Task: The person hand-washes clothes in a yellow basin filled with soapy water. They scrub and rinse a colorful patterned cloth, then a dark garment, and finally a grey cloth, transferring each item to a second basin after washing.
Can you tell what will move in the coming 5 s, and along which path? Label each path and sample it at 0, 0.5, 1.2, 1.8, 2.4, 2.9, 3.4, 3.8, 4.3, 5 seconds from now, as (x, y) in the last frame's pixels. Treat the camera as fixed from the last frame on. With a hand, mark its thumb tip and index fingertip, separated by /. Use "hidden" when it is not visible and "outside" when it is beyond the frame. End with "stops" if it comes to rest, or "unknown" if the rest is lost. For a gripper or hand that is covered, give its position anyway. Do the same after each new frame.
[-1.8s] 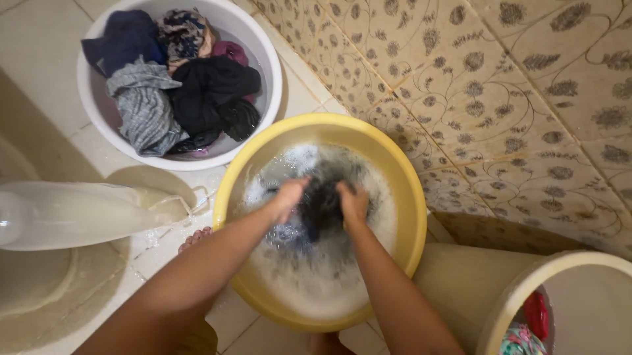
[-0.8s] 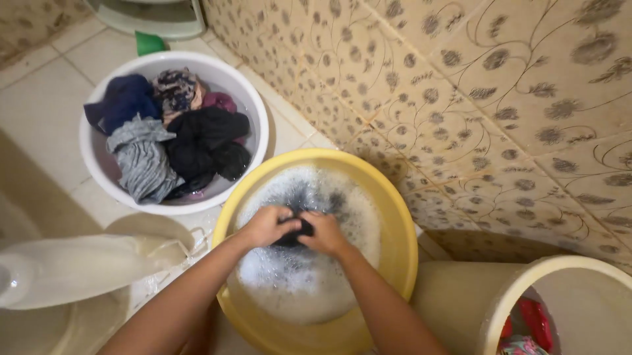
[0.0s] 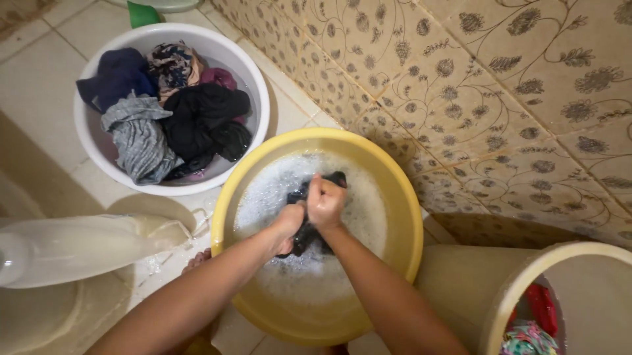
black garment with pink trim: (306, 222) (315, 191) (313, 194) (311, 211) (325, 195) (310, 207) (312, 224) (317, 190) (327, 203) (314, 193)
left hand: (308, 208)/(314, 211) (315, 189)/(307, 154) (293, 161)/(305, 169) (312, 191)/(320, 202) (311, 189)/(298, 175) (281, 186)/(284, 183) (328, 186)/(330, 190) (314, 187)/(323, 194) (293, 225)/(286, 219) (303, 156)/(317, 173)
right hand: (315, 176)/(315, 194) (349, 179)/(351, 170) (336, 166)/(329, 166) (304, 173)/(309, 180) (356, 173)/(362, 150) (319, 213)/(316, 200) (307, 164)/(312, 169) (299, 178)/(307, 182) (316, 212)/(304, 208) (296, 174)/(304, 189)

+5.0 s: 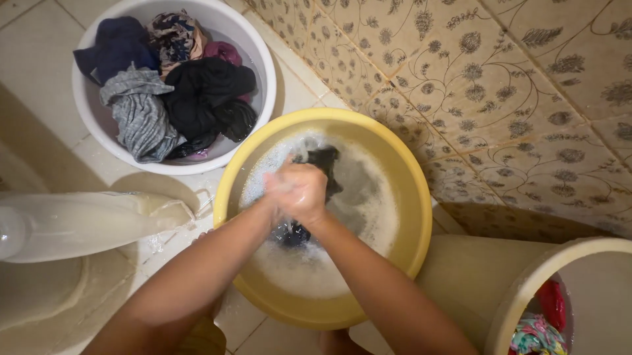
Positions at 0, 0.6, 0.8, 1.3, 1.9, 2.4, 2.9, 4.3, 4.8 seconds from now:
black garment with pink trim: (308, 192) (314, 205) (296, 218) (296, 202) (312, 208) (314, 197) (305, 217) (322, 199) (311, 205)
left hand: (297, 154)/(311, 172) (308, 213)/(302, 191) (281, 227)/(277, 218) (279, 174)/(290, 181) (319, 201)/(321, 212) (311, 168)/(299, 179) (299, 209)/(289, 211) (309, 200)/(308, 196) (299, 193)/(291, 191)
right hand: (289, 173)/(298, 188) (345, 183)/(355, 181) (293, 225)/(292, 202) (331, 188)/(318, 178) (295, 177)/(298, 186) (332, 165)/(331, 172) (306, 211)/(303, 212) (353, 177)/(361, 161) (329, 219)/(333, 206)

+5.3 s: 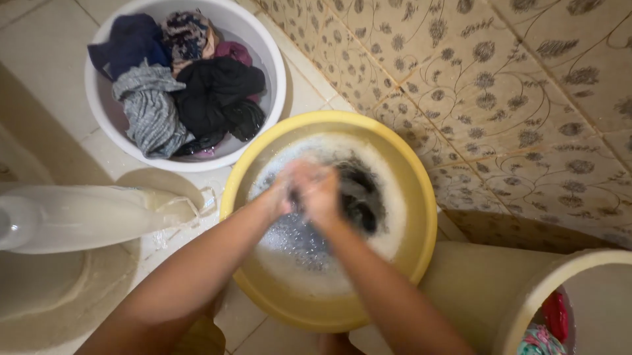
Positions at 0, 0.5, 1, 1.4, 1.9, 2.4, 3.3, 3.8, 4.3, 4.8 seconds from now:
black garment with pink trim: (341, 197) (306, 213) (318, 200) (307, 204) (313, 207) (315, 192) (307, 195) (315, 178) (296, 220) (318, 203)
left hand: (303, 165)/(314, 166) (318, 180)/(323, 187) (310, 217)/(302, 200) (289, 206)/(284, 201) (316, 176)/(324, 187) (314, 178)/(308, 186) (313, 166)/(322, 177) (305, 170)/(314, 182) (282, 199)/(293, 192) (322, 162)/(332, 177)
right hand: (295, 169)/(299, 170) (302, 165)/(315, 178) (343, 169)/(347, 165) (334, 220)/(340, 209) (315, 141)/(320, 159) (340, 130)/(343, 128) (282, 170)/(285, 171) (281, 189)/(282, 188) (341, 215)/(340, 207) (318, 142)/(318, 155)

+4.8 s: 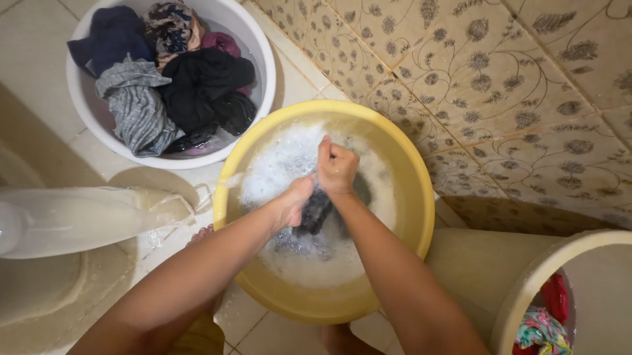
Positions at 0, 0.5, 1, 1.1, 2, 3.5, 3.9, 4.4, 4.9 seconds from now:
black garment with pink trim: (315, 210) (312, 215) (404, 244) (375, 259) (358, 256) (417, 270) (437, 288) (540, 286) outside
left hand: (317, 170)/(328, 183) (308, 228)/(301, 187) (307, 203)/(302, 178) (306, 203)/(305, 177) (321, 211)/(308, 151) (353, 186)/(369, 199) (371, 195)/(386, 210) (299, 190)/(306, 192) (269, 196)/(269, 194)
right hand: (313, 149)/(313, 163) (316, 209)/(324, 212) (497, 183)/(499, 161) (440, 206)/(444, 175) (394, 200)/(331, 199) (402, 206)/(400, 205) (420, 237)/(419, 236) (529, 212)/(528, 207) (260, 220)/(261, 189)

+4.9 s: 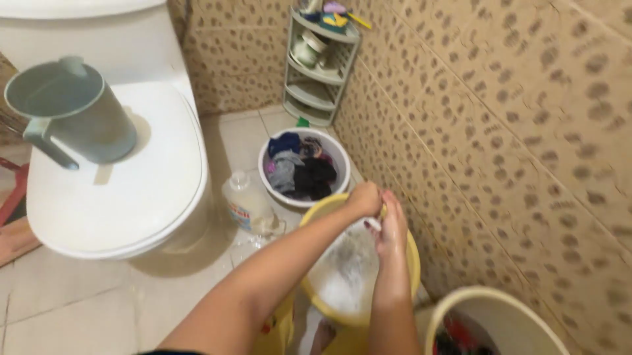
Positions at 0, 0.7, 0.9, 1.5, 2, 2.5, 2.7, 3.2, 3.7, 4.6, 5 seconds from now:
grey heathered cloth: (284, 170) (284, 170) (284, 170) (284, 170) (284, 170) (284, 170) (284, 170) (284, 170) (284, 170) (284, 170) (273, 157)
left hand: (383, 199)/(381, 201) (146, 203)/(155, 203) outside unknown
right hand: (387, 197)/(386, 191) (195, 217)/(187, 222) (73, 191)/(70, 198) outside outside outside outside outside (68, 215)/(66, 217) (295, 219)/(296, 220) (354, 262)/(368, 266)

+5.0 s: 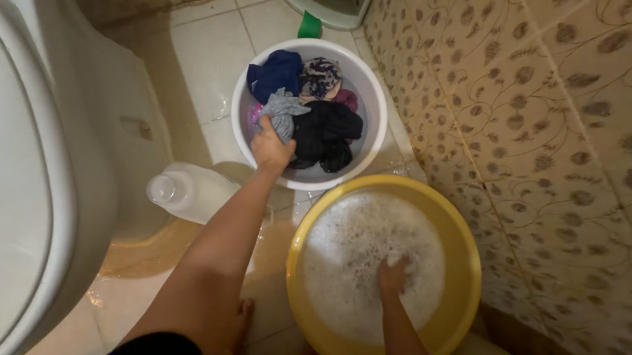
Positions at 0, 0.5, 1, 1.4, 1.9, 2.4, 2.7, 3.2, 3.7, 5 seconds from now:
grey heathered cloth: (281, 111) (402, 242) (372, 237) (378, 246) (365, 236) (375, 249) (387, 257) (400, 253) (391, 257) (359, 237)
left hand: (294, 141)/(270, 113) (396, 258)/(395, 226) (375, 215)/(375, 216) (397, 207)/(392, 216) (371, 234)/(372, 246) (371, 234)/(374, 224) (382, 252)/(392, 242) (411, 217)/(419, 228) (409, 248)/(399, 256) (368, 222)/(369, 225)
right hand: (389, 250)/(406, 254) (415, 239)/(413, 240) (373, 261)/(382, 253) (406, 235)/(400, 225) (367, 227)/(362, 227) (389, 244)/(394, 248) (414, 249)/(410, 249) (449, 236)/(439, 236) (418, 235)/(417, 243) (383, 226)/(377, 229)

